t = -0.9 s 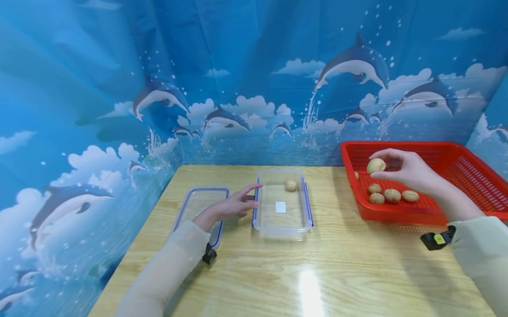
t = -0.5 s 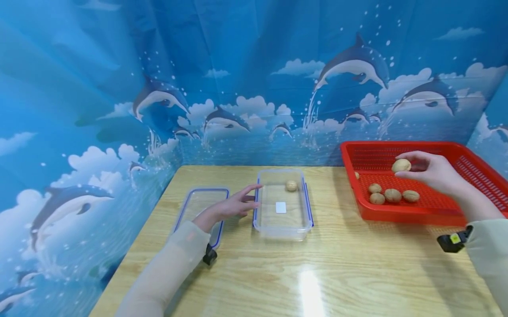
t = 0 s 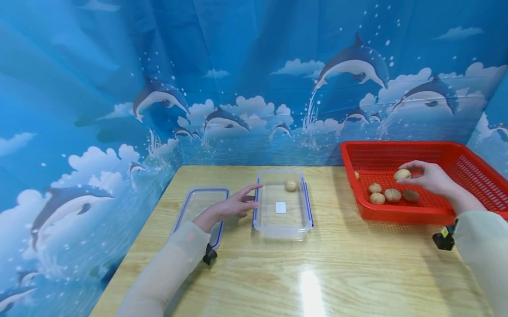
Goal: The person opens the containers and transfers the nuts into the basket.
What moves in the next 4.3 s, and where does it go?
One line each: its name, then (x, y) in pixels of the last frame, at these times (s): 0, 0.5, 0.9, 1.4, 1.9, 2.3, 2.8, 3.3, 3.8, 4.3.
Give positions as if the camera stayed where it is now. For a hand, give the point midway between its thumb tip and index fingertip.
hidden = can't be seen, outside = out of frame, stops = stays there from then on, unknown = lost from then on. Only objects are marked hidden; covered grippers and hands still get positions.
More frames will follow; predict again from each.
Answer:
light brown walnut: (402, 175) (398, 182) (396, 184) (392, 188) (395, 190) stops
right hand: (398, 175) (394, 182) (393, 184) (395, 185) (382, 167) (355, 159) (313, 172) (292, 181) (284, 184) (285, 184)

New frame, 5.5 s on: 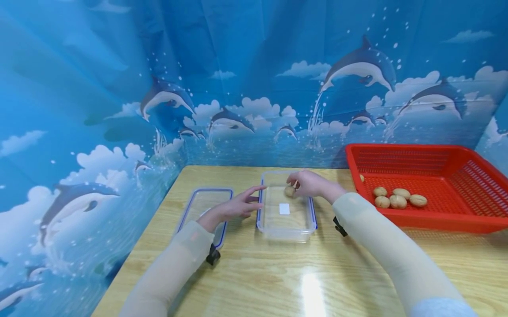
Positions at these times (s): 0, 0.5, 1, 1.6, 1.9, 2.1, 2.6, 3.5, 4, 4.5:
light brown walnut: (290, 191) (284, 199) (284, 199) (285, 187) (295, 180) (309, 176) (355, 169) (422, 179) (421, 189) hidden
right hand: (289, 189) (283, 199) (283, 200) (285, 188) (293, 181) (309, 176) (354, 171) (421, 179) (423, 189) unknown

